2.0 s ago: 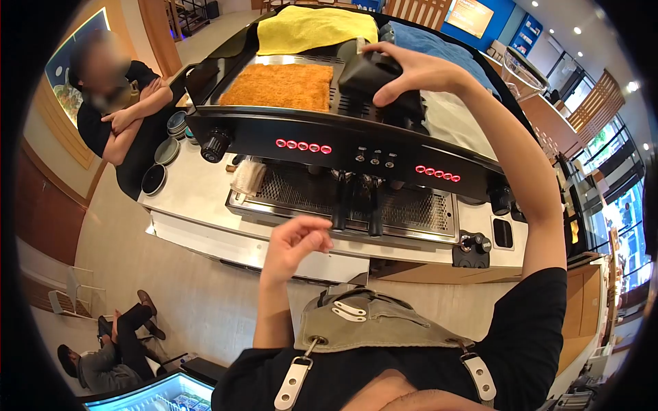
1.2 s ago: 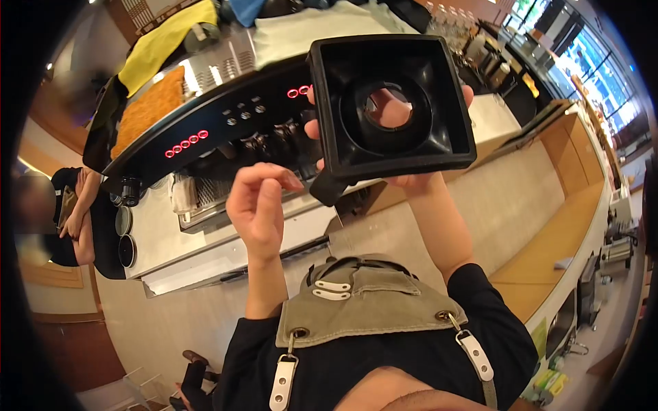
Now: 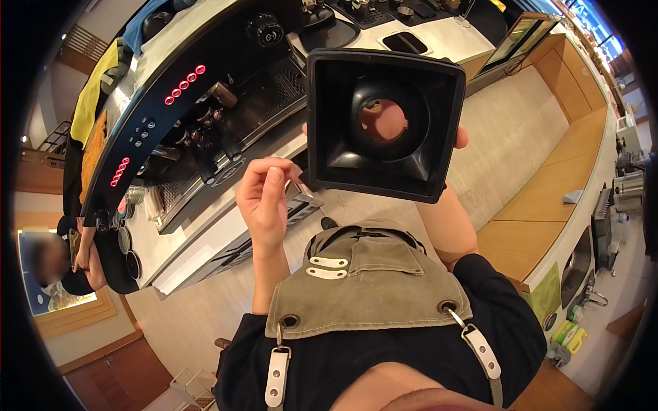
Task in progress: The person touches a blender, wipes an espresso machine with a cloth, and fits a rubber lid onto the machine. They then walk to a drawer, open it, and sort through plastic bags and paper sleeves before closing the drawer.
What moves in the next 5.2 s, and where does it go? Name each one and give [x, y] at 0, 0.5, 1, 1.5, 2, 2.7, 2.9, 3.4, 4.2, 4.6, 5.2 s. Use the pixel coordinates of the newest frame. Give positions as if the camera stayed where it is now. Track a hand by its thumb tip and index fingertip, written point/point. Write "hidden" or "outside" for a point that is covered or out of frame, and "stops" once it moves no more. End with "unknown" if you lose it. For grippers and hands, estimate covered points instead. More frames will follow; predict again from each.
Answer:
black square rubber blender lid: [383, 123] [323, 112] [319, 97] [329, 101] [332, 119] [258, 137] [238, 140] [95, 100] [119, 94] [108, 103] [112, 101]
left hand: [274, 173]/[285, 162] [258, 131]/[244, 110] [314, 171]/[280, 115] [311, 156]/[291, 118] [298, 134]/[288, 102] [194, 137]/[183, 117] [178, 151]/[161, 134] [148, 196]/[145, 186] [143, 217]/[143, 211] [76, 186]/[73, 178] [90, 172]/[93, 163]
right hand: [474, 142]/[382, 72] [332, 176]/[321, 55] [317, 177]/[317, 46] [329, 176]/[327, 49] [323, 171]/[318, 63] [226, 170]/[233, 87] [210, 177]/[209, 90] [97, 143]/[67, 94] [119, 113]/[97, 98] [108, 127]/[95, 109] [108, 102]/[99, 86]

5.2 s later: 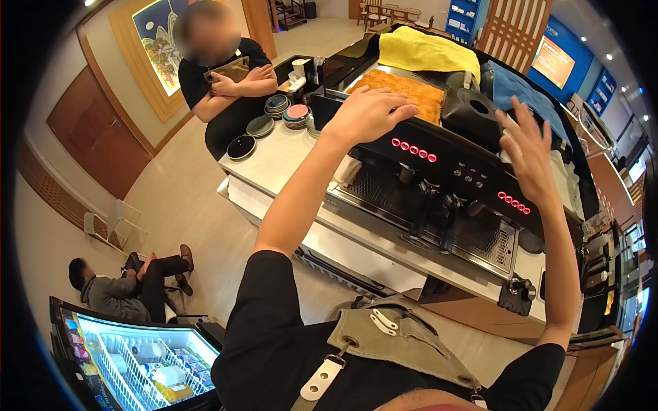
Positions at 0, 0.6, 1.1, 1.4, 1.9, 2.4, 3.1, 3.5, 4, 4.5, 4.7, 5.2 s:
left hand: [413, 112]/[408, 105] [410, 95]/[407, 83] [447, 94]/[437, 73] [473, 132]/[469, 91] [422, 104]/[419, 84] [455, 115]/[445, 93] [547, 191]/[544, 182] [549, 189]/[538, 180] [546, 178]/[542, 159] [523, 273]/[535, 275] [452, 324]/[451, 322] [452, 370]/[450, 367]
right hand: [504, 139]/[505, 110] [541, 157]/[540, 145] [530, 162]/[533, 149] [506, 151]/[511, 134] [527, 157]/[531, 141] [520, 162]/[521, 145] [564, 188]/[561, 180] [582, 186]/[583, 183] [574, 178]/[572, 176] [552, 303]/[557, 292] [459, 385]/[464, 377] outside

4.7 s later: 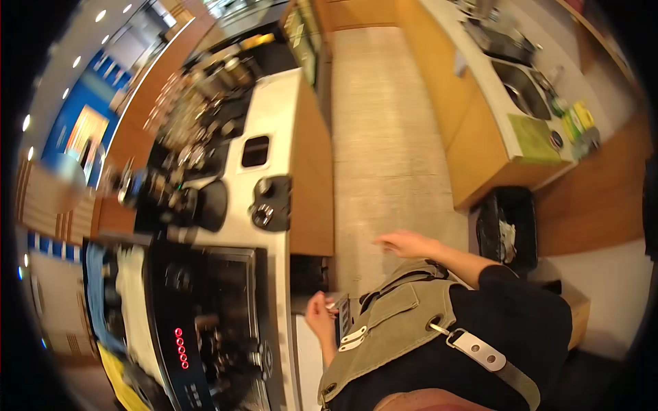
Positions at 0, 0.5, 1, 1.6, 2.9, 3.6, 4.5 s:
left hand: [322, 297]/[321, 293] [377, 225]/[375, 227] [381, 189]/[377, 191] [407, 77]/[406, 80] [367, 32]/[364, 33] [356, 14]/[352, 15] outside
right hand: [385, 248]/[375, 244] [463, 185]/[458, 177] [478, 155]/[477, 149] [451, 107]/[443, 114] [415, 26]/[417, 30] outside/[394, 0] outside

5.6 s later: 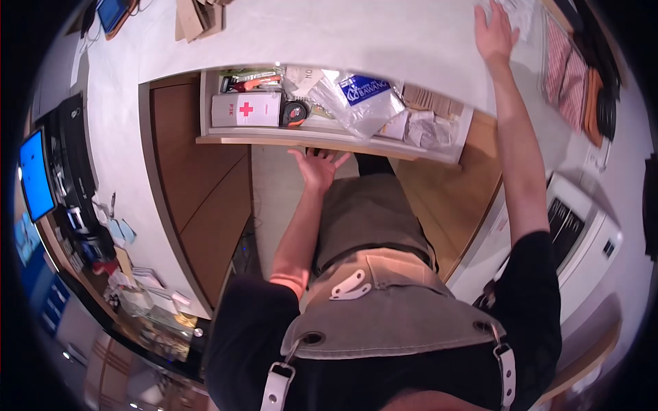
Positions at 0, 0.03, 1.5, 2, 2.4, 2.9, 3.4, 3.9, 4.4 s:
white printed plastic bags: [517, 15] [516, 23] [403, 117] [434, 54] [423, 23] [429, 44] [439, 44] stops
wood-fronted white drawer: [329, 145] [329, 151] [346, 181] stops
stack of brown paper sleeves: [432, 101] [432, 101] [432, 101] [432, 101] [432, 101] [432, 101] [432, 101] [432, 110] [444, 113]
left hand: [302, 142]/[320, 137] [302, 146]/[319, 142] [322, 95]/[355, 86] [383, 33]/[387, 23] [383, 14]/outside [407, 53]/[416, 36] [440, 125]/[440, 115] [422, 119]/[408, 113] [431, 123]/[427, 111]
right hand: [481, 10]/[490, 1] [480, 11]/[490, 4] [383, 151]/[380, 146] [426, 70]/[455, 52] [434, 33]/[443, 14] [471, 26]/[465, 6] [505, 126]/[508, 121] [443, 137]/[459, 128] [432, 135]/[448, 126]

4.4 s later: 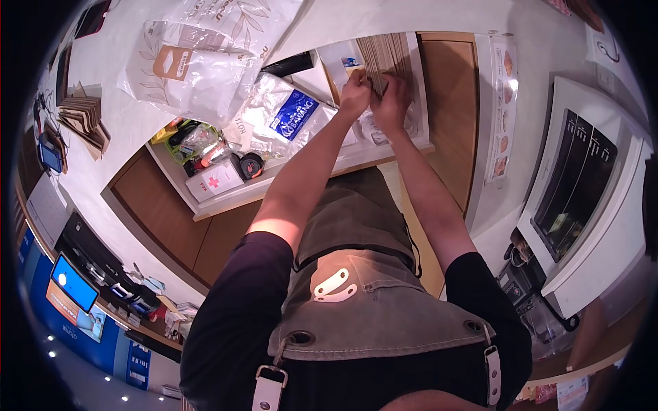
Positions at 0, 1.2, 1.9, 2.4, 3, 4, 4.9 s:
stack of brown paper sleeves: [385, 60] [381, 61] [379, 60] hidden hidden [394, 75] [400, 85]
bunch of clear plastic bags: [339, 57] [329, 57] [328, 58] [341, 63] [308, 100] [318, 103] [318, 103]
left hand: [368, 80]/[362, 68] [343, 48]/[326, 50] [341, 63]/[314, 66] [340, 78]/[333, 70] [300, 123]/[301, 118] [299, 117]/[278, 102] [360, 37]/[363, 26]
right hand: [372, 94]/[385, 76] [373, 87]/[381, 78] [371, 90]/[380, 78] [361, 78]/[362, 62] [363, 72]/[367, 59] [371, 72]/[373, 65] [370, 78]/[376, 72]

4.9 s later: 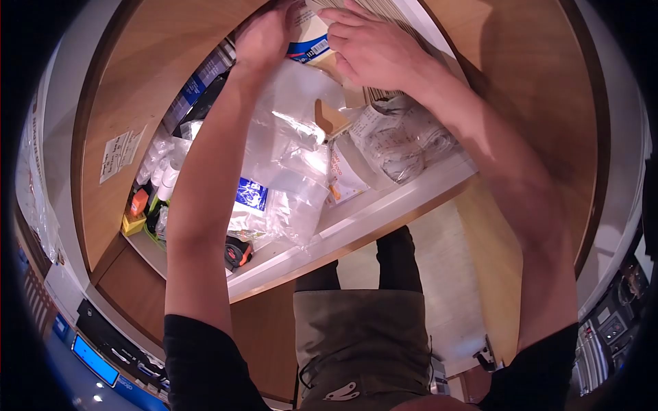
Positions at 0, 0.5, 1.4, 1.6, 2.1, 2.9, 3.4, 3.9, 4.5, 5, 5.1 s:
stack of brown paper sleeves: [391, 46] [394, 59] [393, 58] [394, 46] [349, 21] [341, 42] stops
bunch of clear plastic bags: [293, 139] [293, 139] [293, 139] [293, 139] [303, 140] [318, 158] [284, 170] [284, 184] [288, 197] [240, 210] [239, 212]
clear plastic bag: hidden [269, 25] [256, 106] [264, 142] hidden hidden hidden hidden hidden hidden hidden
left hand: [297, 10]/outside [271, 48]/[278, 33] [232, 115]/[243, 106] [251, 151]/[254, 139] [269, 151]/[226, 139] [283, 172]/[268, 156] [236, 199]/[234, 177] [237, 218]/[234, 197] [214, 232]/[228, 206] [182, 240]/[190, 220] [182, 240]/[190, 220]
right hand: [339, 64]/[347, 50] [338, 62]/[346, 48] [340, 59]/[337, 45] [337, 60]/[331, 42] [313, 74]/[299, 57] [288, 148]/[278, 113] [265, 127]/[258, 137] [258, 215]/[260, 176] [225, 213]/[239, 154] [209, 238]/[204, 209] [203, 233]/[199, 212]

